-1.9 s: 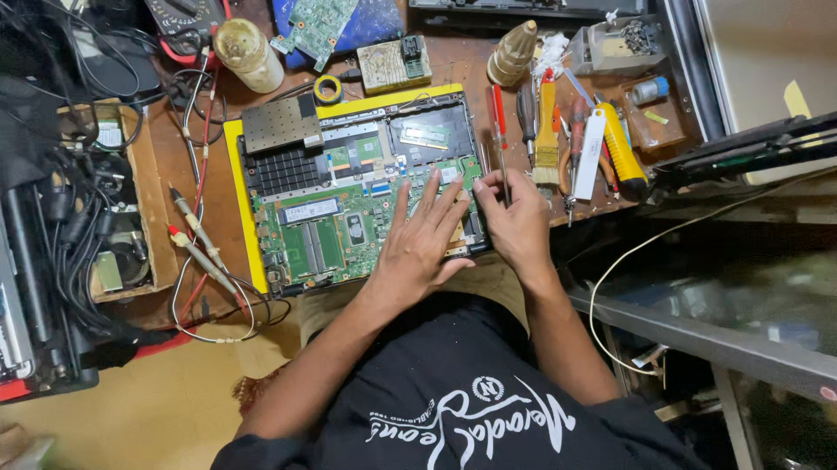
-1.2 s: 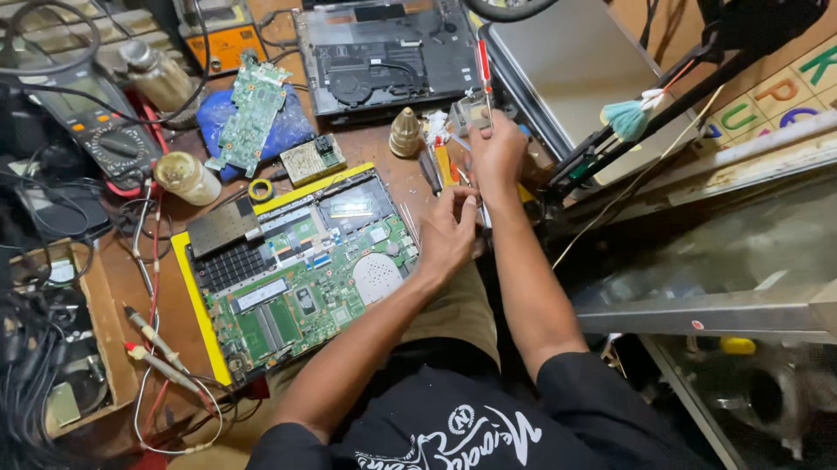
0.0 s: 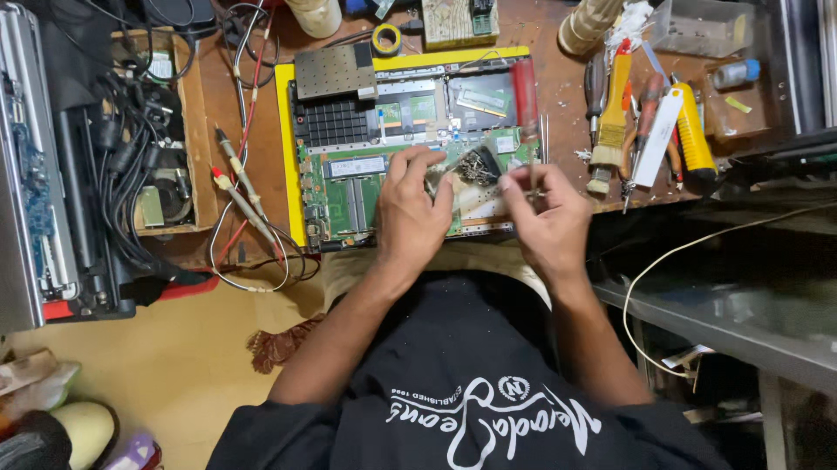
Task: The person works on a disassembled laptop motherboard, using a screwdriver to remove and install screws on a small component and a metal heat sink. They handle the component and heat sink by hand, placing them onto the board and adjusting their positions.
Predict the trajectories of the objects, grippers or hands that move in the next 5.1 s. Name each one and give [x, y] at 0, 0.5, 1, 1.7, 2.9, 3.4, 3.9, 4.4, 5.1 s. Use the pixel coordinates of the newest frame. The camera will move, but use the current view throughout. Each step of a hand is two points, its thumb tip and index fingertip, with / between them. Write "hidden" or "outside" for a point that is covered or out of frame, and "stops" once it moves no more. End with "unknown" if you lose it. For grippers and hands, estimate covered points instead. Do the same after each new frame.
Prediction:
red-handled screwdriver: [530, 131] [531, 110] [534, 111] [533, 111] [521, 113] [526, 113] [475, 131] [495, 122] [505, 122]
clump of small metal screws: [473, 170] [477, 167] [479, 167] [482, 168] [465, 183] [463, 187] [448, 186] [454, 184] [459, 184]
left hand: [440, 180]/[444, 160] [449, 177]/[454, 176] [473, 197]/[473, 195] [473, 188]/[471, 180] [452, 196]/[454, 192] [440, 200]/[450, 186] [445, 199]/[448, 179] [445, 198]/[452, 181] [464, 192]/[462, 171]
right hand: [504, 181]/[508, 176] [503, 154]/[509, 151] [505, 158]/[512, 154] [500, 161]/[511, 153] [479, 177]/[507, 148] [479, 174]/[507, 149] [465, 193]/[475, 180] [473, 183]/[485, 171] [469, 182]/[488, 175]

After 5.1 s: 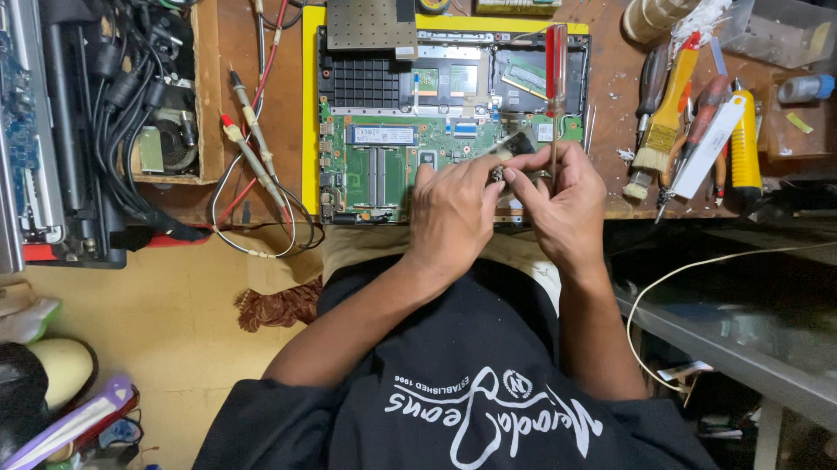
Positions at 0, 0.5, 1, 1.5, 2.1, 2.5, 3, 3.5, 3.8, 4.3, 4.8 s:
red-handled screwdriver: [556, 110] [560, 111] [553, 113] [551, 115] [538, 116] [528, 120] [527, 122] [534, 119] [569, 111] [566, 114] [563, 116]
left hand: [498, 181]/[499, 158] [491, 176]/[500, 158] [485, 165]/[495, 165] [490, 163]/[492, 176] [493, 164]/[490, 180] [492, 161]/[484, 183] [491, 164]/[484, 189] [491, 175]/[489, 178] [477, 174]/[492, 164] [483, 176]/[494, 164] [488, 175]/[498, 171]
right hand: [504, 171]/[526, 166] [508, 168]/[529, 167] [508, 169]/[527, 168] [514, 169]/[527, 161] [517, 169]/[518, 158] [512, 171]/[511, 161] [511, 171]/[510, 164] [525, 167]/[521, 156] [545, 160]/[543, 147] stops

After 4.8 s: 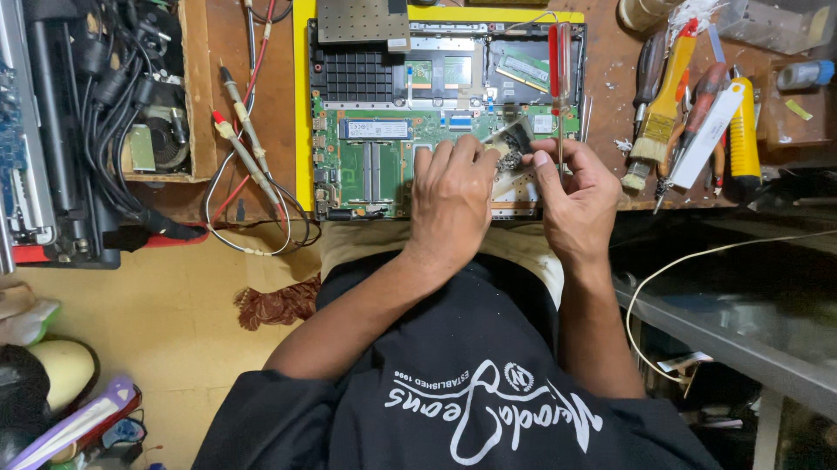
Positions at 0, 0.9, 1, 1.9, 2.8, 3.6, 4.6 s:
red-handled screwdriver: [560, 106] [584, 100] [584, 101] [583, 103] [546, 108] stops
left hand: [485, 167]/[495, 163] [505, 168]/[502, 153] [505, 161]/[500, 158] [483, 161]/[482, 163] [488, 165]/[490, 167] [495, 154]/[496, 160] [481, 153]/[494, 156]
right hand: [539, 154]/[537, 141] [553, 151]/[550, 138] [554, 150]/[549, 139] [552, 152]/[546, 140] [516, 161]/[525, 145] stops

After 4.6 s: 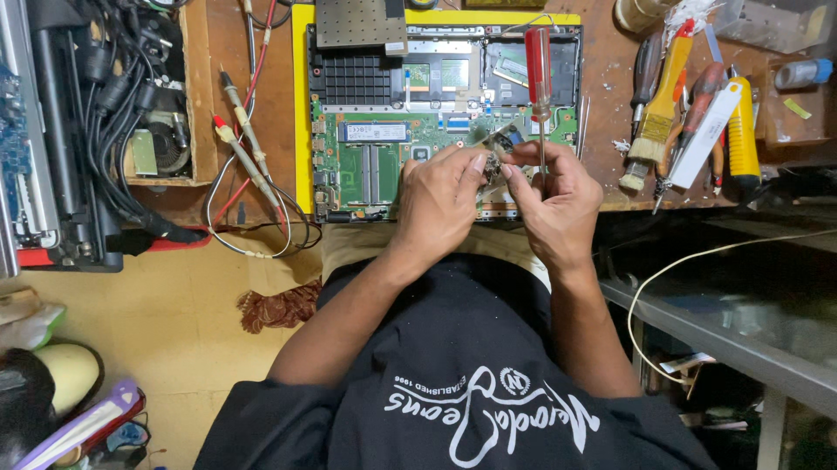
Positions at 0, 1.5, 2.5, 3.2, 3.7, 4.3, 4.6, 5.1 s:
red-handled screwdriver: [540, 108] [535, 113] [541, 107] [544, 105] [541, 107] [530, 110] [529, 110] [521, 115]
left hand: [478, 155]/[491, 158] [482, 155]/[489, 161] [485, 156]/[494, 168] [490, 164]/[497, 165] [486, 159]/[493, 161] [492, 167]/[489, 161] [492, 171]/[491, 160] [491, 175]/[490, 155]

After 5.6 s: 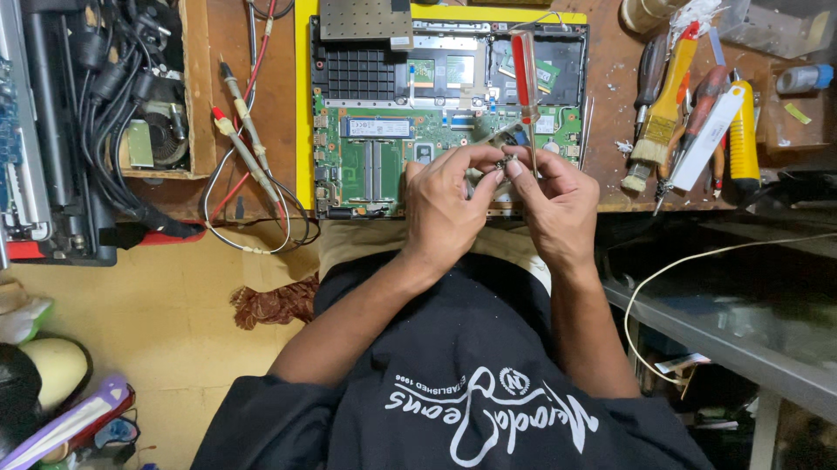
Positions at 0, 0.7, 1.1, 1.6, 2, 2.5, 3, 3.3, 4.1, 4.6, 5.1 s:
red-handled screwdriver: [530, 111] [530, 110] [551, 106] [563, 108] [566, 107] [539, 111] [543, 108] [540, 108] [542, 107] [556, 100] [583, 96]
left hand: [500, 176]/[502, 157] [498, 165]/[500, 154] [473, 166]/[490, 148] [498, 181]/[498, 174] [498, 164]/[499, 164] [494, 155]/[504, 151] [504, 169]/[506, 144] [502, 160]/[503, 148] [500, 156]/[500, 163] [491, 153]/[499, 153] [499, 162]/[492, 152]
right hand: [512, 167]/[511, 151] [519, 154]/[512, 141] [538, 150]/[531, 134] [542, 154]/[538, 139] [541, 155]/[537, 138] [516, 163]/[518, 147] [520, 158]/[516, 147] [530, 149]/[517, 146] [518, 162]/[517, 148] [526, 157]/[530, 144] [551, 145]/[559, 130]

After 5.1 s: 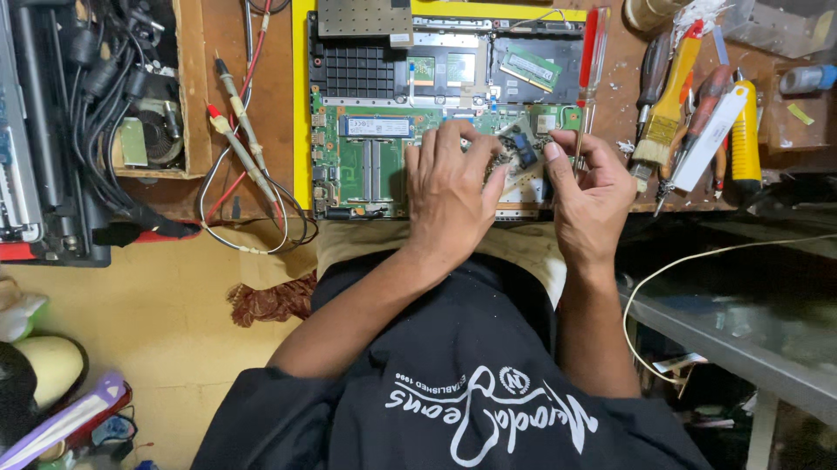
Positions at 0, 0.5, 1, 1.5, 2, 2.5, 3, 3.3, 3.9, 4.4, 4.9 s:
red-handled screwdriver: [586, 97] [588, 97] [568, 102] [586, 102] [571, 110] [570, 109] [568, 108] [568, 108] [586, 99] [603, 89] [648, 121]
small clear plastic screw container: [507, 157] [506, 157] [509, 156] [514, 161] [513, 160] [514, 158] [515, 158] [515, 160] hidden hidden [497, 181]
left hand: [501, 164]/[493, 153] [475, 165]/[490, 157] [479, 170]/[496, 151] [488, 174]/[500, 155] [503, 172]/[509, 162] [504, 166]/[515, 162] [521, 154]/[522, 160] [512, 154]/[518, 157] [527, 151]/[520, 149] [525, 150]/[522, 149] [512, 147]/[514, 133]
right hand: [554, 146]/[561, 131] [556, 146]/[564, 129] [538, 151]/[543, 138] [557, 150]/[560, 138] [547, 156]/[552, 142] [545, 158]/[551, 142] [542, 156]/[549, 141] [544, 156]/[549, 141] [564, 142]/[561, 133] [572, 134]/[565, 130] [645, 127]/[639, 113]

